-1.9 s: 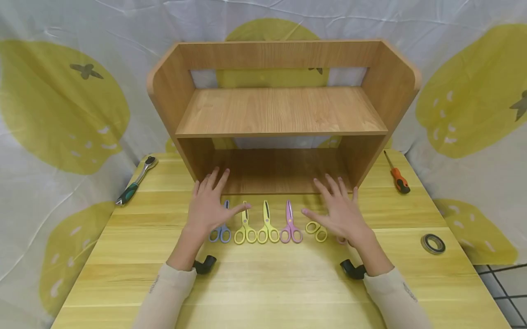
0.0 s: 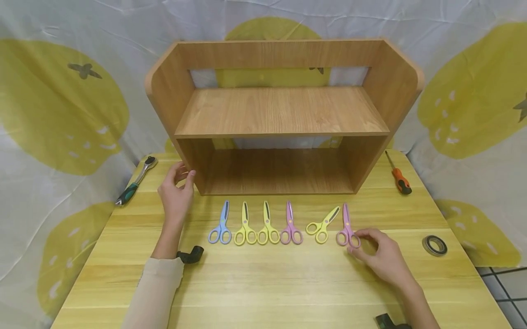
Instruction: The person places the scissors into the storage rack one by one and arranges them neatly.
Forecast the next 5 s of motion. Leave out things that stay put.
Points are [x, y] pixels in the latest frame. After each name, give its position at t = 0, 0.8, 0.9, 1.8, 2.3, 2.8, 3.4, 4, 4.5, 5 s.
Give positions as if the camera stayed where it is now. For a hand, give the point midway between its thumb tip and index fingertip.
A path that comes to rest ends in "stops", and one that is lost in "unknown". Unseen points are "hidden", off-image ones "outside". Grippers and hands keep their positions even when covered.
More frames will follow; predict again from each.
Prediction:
pink scissors: [348, 229] [348, 230] [348, 229] [350, 227] [341, 206] [316, 169] [263, 121] [225, 107] [214, 111] [210, 113]
right hand: [347, 242] [348, 240] [347, 240] [349, 235] [342, 220] [319, 185] [261, 132] [219, 114] [204, 111] [205, 123]

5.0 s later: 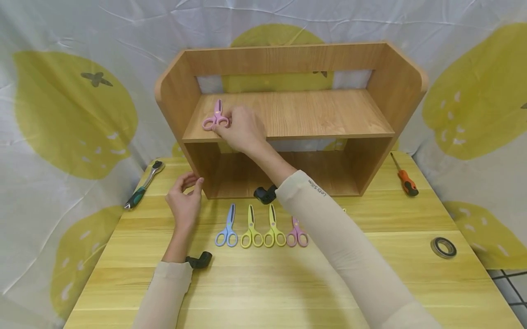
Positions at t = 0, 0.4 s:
right hand: [211, 126] [222, 120]

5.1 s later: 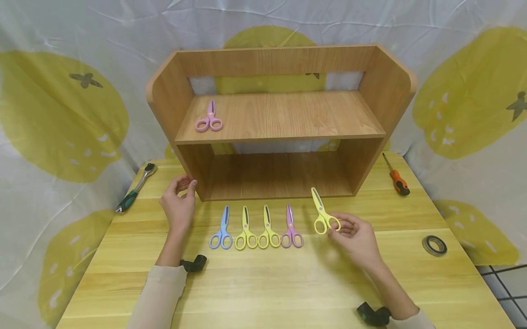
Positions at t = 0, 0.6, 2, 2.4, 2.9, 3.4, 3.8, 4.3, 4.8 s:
yellow scissors: [323, 214] [309, 169] [241, 116] stops
right hand: [324, 225] [312, 184] [234, 117] [234, 125] [242, 122] [269, 156] [288, 193] [292, 221] [293, 233]

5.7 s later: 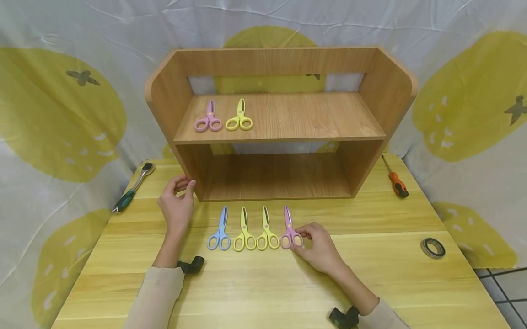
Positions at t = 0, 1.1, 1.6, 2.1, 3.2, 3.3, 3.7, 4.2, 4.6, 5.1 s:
pink scissors: [290, 230] [296, 224] [302, 195] [295, 131] [266, 117] stops
right hand: [288, 242] [296, 233] [302, 210] [293, 144] [264, 123] [264, 123] [273, 122] [287, 150] [284, 193] [277, 227]

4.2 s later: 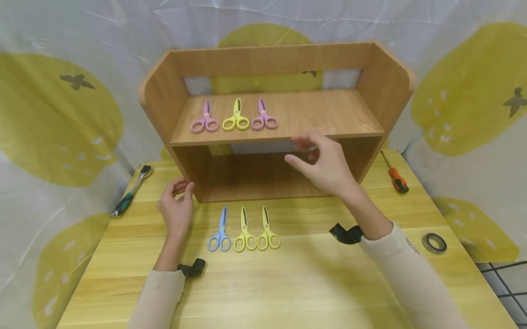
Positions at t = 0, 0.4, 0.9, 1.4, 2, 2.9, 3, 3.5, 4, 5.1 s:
yellow scissors: [267, 231] [267, 231] [267, 231] [267, 231] [267, 231] [269, 233] [269, 233] [266, 232] [270, 228] [306, 115]
right hand: [284, 149] [282, 193] [277, 227] [271, 245] [268, 246] [272, 244] [273, 244] [269, 241] [273, 237] [308, 124]

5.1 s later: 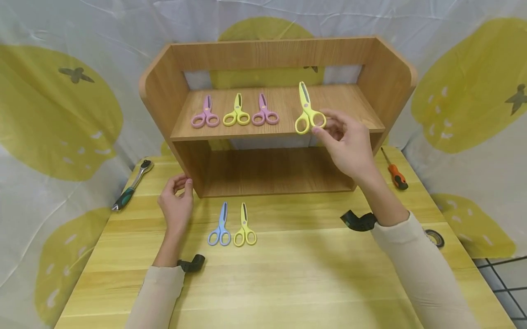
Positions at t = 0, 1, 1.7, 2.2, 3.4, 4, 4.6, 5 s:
yellow scissors: [307, 111] [292, 109] stops
yellow scissors: [245, 228] [245, 228] [245, 228] [245, 228] [245, 228] [245, 228] [253, 224] [260, 215]
right hand: [309, 120] [292, 118] [309, 125] [280, 183] [241, 238] [242, 237] [250, 230] [257, 224]

